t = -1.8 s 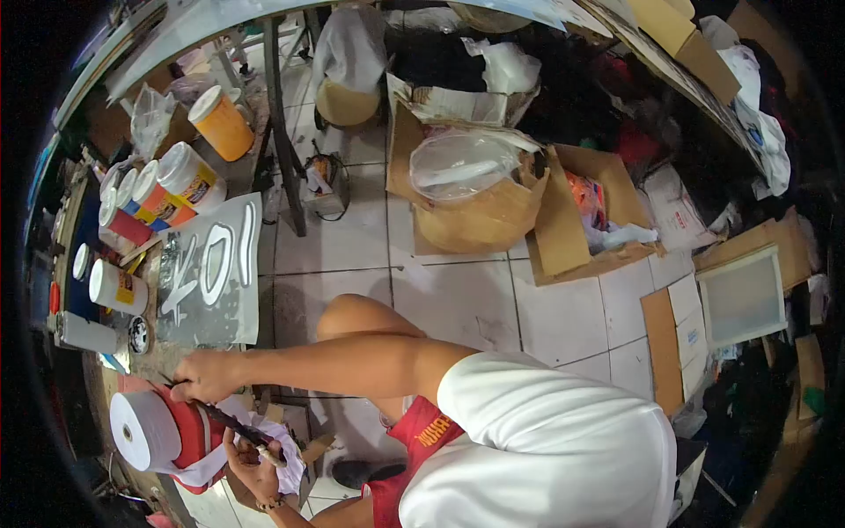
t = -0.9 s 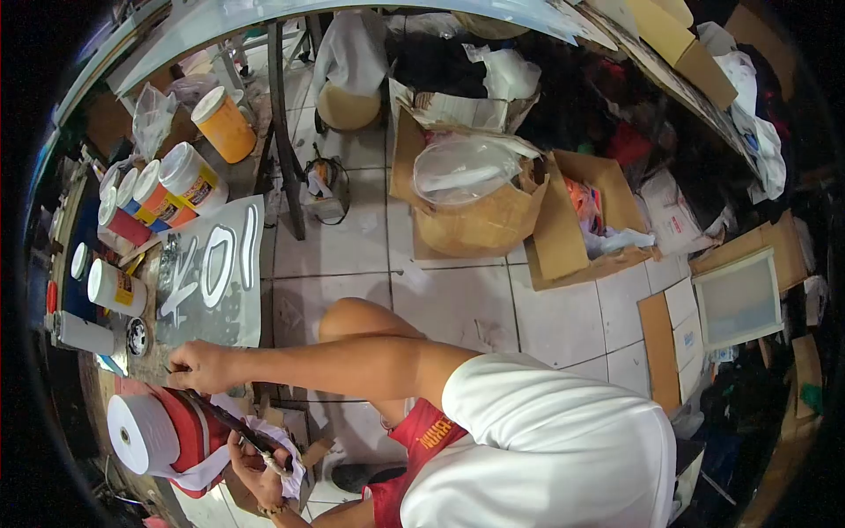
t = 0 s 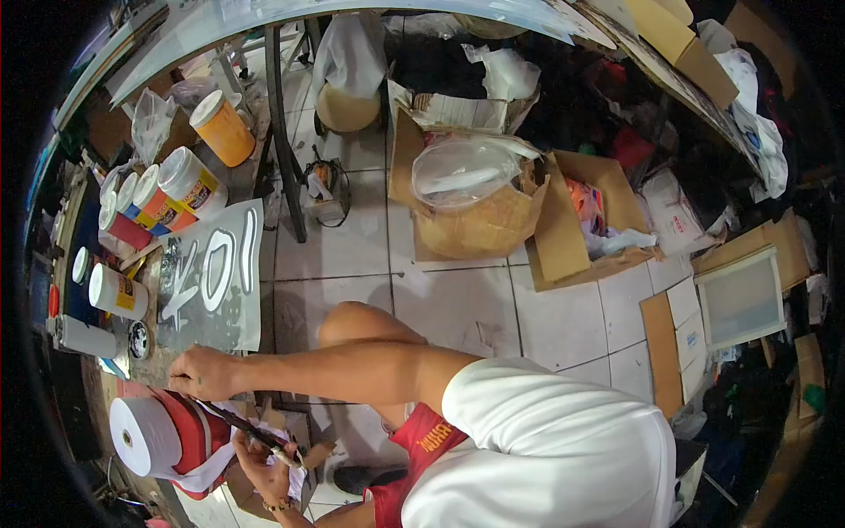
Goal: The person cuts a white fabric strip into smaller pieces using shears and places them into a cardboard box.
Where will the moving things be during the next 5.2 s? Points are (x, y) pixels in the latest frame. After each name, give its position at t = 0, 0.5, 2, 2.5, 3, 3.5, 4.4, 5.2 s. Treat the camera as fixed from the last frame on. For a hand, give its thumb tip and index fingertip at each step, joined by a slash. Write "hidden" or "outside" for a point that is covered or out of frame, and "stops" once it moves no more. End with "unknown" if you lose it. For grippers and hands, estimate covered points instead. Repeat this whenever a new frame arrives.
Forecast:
large dark metal shears: (246, 425) (233, 425) (304, 452) (283, 479) (190, 423) (185, 394) (190, 417) (185, 395)
white fabric strip: (218, 462) (210, 473) (253, 470) (234, 471) (205, 491) (174, 425) (215, 384) (214, 374)
left hand: (293, 443)/(244, 421) (275, 442)/(239, 428) (344, 450)/(314, 449) (314, 470)/(283, 473) (221, 424)/(191, 422) (210, 376)/(189, 399) (210, 383)/(198, 413) (210, 379)/(189, 396)
right hand: (174, 380)/(188, 386) (171, 375)/(185, 383) (209, 431)/(223, 432) (236, 446)/(232, 441) (213, 411)/(218, 403) (297, 234)/(307, 232) (311, 241)/(317, 236) (317, 247)/(326, 242)

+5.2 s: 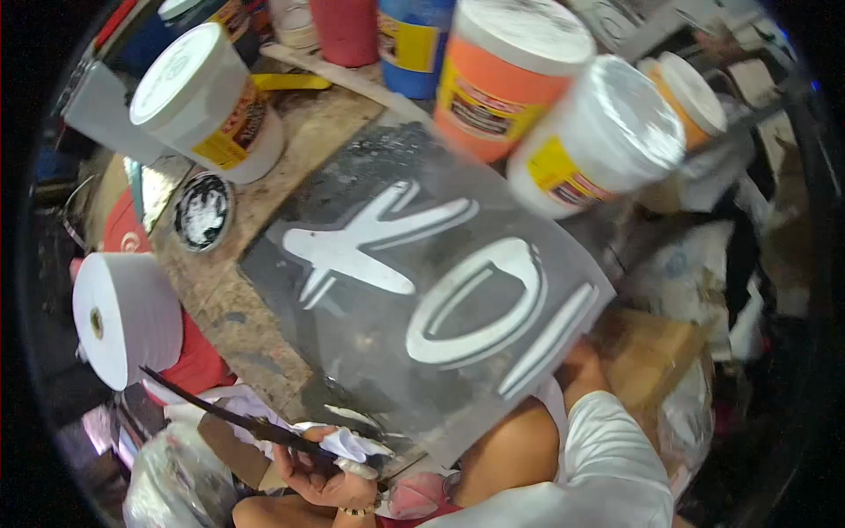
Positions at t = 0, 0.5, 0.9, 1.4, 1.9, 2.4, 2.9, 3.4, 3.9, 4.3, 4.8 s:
large dark metal shears: (264, 430) (282, 440) outside outside outside outside outside outside outside outside outside
white fabric strip: (346, 444) (228, 481) outside outside outside outside outside outside outside outside outside
small brown cardboard piece: hidden (666, 239) (617, 238) stops
left hand: (334, 445)/(272, 435) (349, 476)/(283, 446) outside outside outside outside outside outside outside outside outside
right hand: (512, 263)/(519, 262) (661, 306)/(673, 274) (638, 360)/(634, 351) outside outside outside outside outside outside outside outside

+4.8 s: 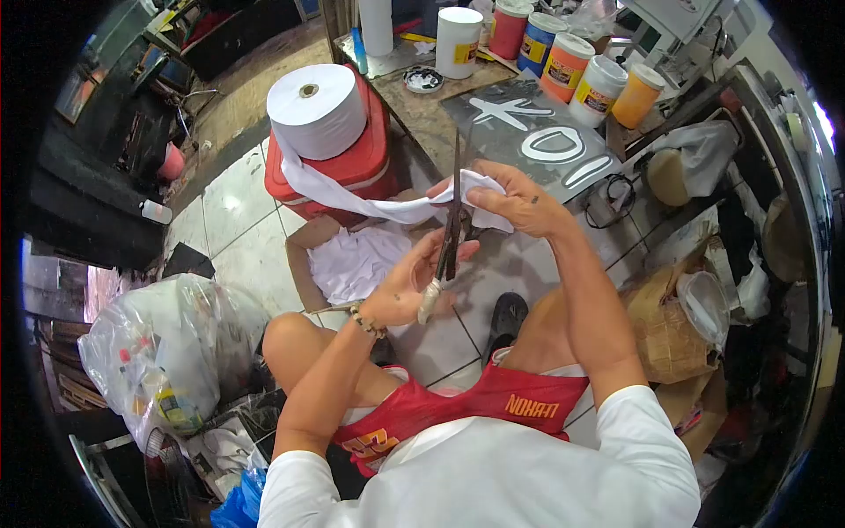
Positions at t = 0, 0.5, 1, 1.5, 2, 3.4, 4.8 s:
large dark metal shears: (452, 231) (445, 222) (401, 186) (305, 178) (298, 177) (460, 229) (458, 230)
white fabric strip: (393, 210) (391, 206) (359, 205) (382, 221) (390, 211) (426, 175) (409, 178)
left hand: (459, 295)/(459, 231) (451, 291)/(448, 218) (431, 249)/(401, 195) (320, 219)/(301, 191) (322, 214)/(299, 189) (456, 293)/(457, 242) (459, 302)/(461, 239)
right hand: (469, 193)/(446, 188) (464, 193)/(439, 187) (429, 212)/(411, 198) (437, 195)/(435, 151) (466, 168)/(466, 158) (535, 149)/(504, 157) (480, 184)/(458, 172)

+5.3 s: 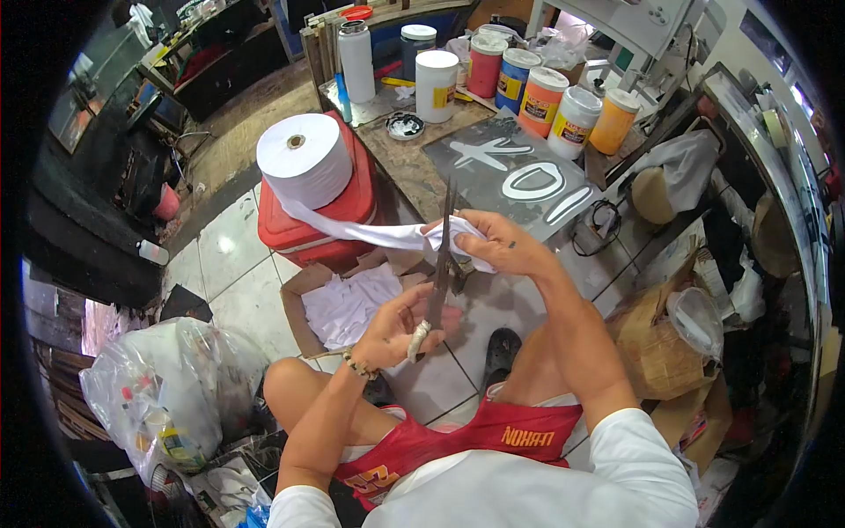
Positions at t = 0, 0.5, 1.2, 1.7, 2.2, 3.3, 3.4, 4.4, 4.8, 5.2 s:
large dark metal shears: (440, 271) (400, 244) (307, 255) (443, 297) (422, 271) (437, 273) (435, 277) (426, 285) (428, 272) (389, 248)
white fabric strip: (389, 236) (367, 244) (362, 244) (403, 190) (397, 209) (365, 215) (365, 219) (355, 222) (367, 230) (360, 233)
left hand: (443, 339)/(442, 284) (421, 301)/(399, 256) (304, 293)/(295, 270) (439, 351)/(449, 294) (430, 323)/(427, 270) (434, 336)/(436, 281) (434, 339)/(435, 279) (418, 302)/(432, 275) (409, 280)/(431, 278) (413, 297)/(394, 253)
right hand: (456, 239)/(433, 231) (426, 263)/(410, 247) (439, 230)/(438, 198) (506, 177)/(513, 158) (502, 209)/(504, 185) (455, 230)/(452, 234) (453, 238)/(449, 240) (446, 228)/(417, 212) (439, 245)/(412, 231) (424, 252)/(408, 238)

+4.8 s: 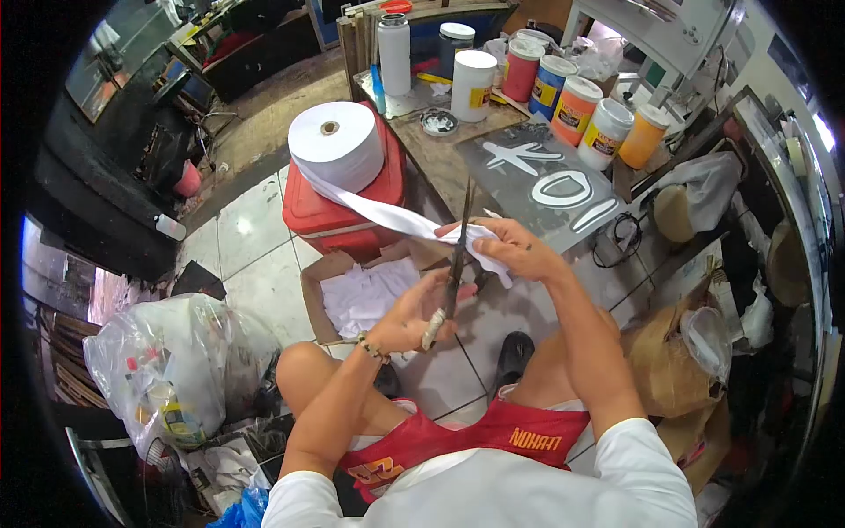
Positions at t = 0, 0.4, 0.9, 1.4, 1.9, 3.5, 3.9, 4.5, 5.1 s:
large dark metal shears: (457, 268) (422, 240) (357, 241) (326, 218) (480, 306) (288, 227) (292, 218) (315, 217) (249, 101)
white fabric strip: (403, 220) (394, 222) (395, 241) (394, 223) (394, 220) (244, 92) (339, 56) (387, 222) (418, 340)
left hand: (438, 275)/(459, 274) (442, 291)/(425, 246) (372, 258)/(351, 223) (334, 252)/(323, 230) (455, 330)/(482, 293) (308, 227)/(289, 221) (317, 229)/(299, 218) (289, 209)/(314, 200) (272, 103)/(270, 99)
right hand: (473, 241)/(447, 225) (457, 247)/(441, 232) (433, 243)/(426, 222) (438, 281)/(430, 267) (443, 284)/(432, 273) (208, 15)/(209, 25) unknown

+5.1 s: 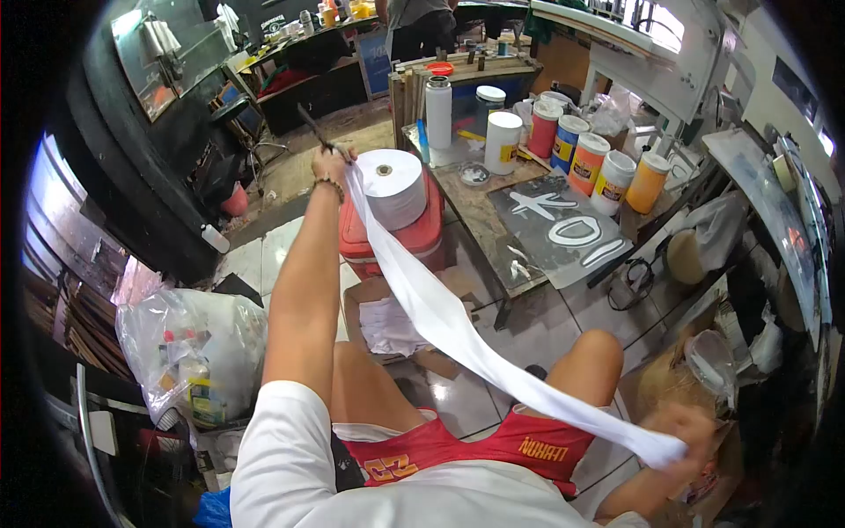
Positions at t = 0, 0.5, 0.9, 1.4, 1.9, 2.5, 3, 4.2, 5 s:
large dark metal shears: (321, 136) (378, 72) (371, 54) (374, 222) (299, 216) (379, 72) (328, 60) (377, 151) (344, 167)
white fabric strip: (449, 323) (450, 271) (461, 255) (430, 330) (441, 340) (445, 264) (428, 239) (353, 240) (396, 222)
left hand: (340, 141)/(338, 138) (395, 100)/(377, 79) (401, 94)/(385, 44) (415, 273)/(390, 227) (302, 202)/(303, 201) (399, 100)/(379, 72) (344, 82)/(332, 44) (362, 177)/(360, 147) (360, 184)/(351, 169)
right hand: (654, 453)/(652, 432) (534, 411)/(549, 404) (573, 354)/(579, 339) (441, 390)/(442, 372) (590, 455)/(585, 440) (511, 402)/(515, 395) (532, 390)/(536, 380) (396, 254)/(403, 248) (396, 284)/(400, 274)

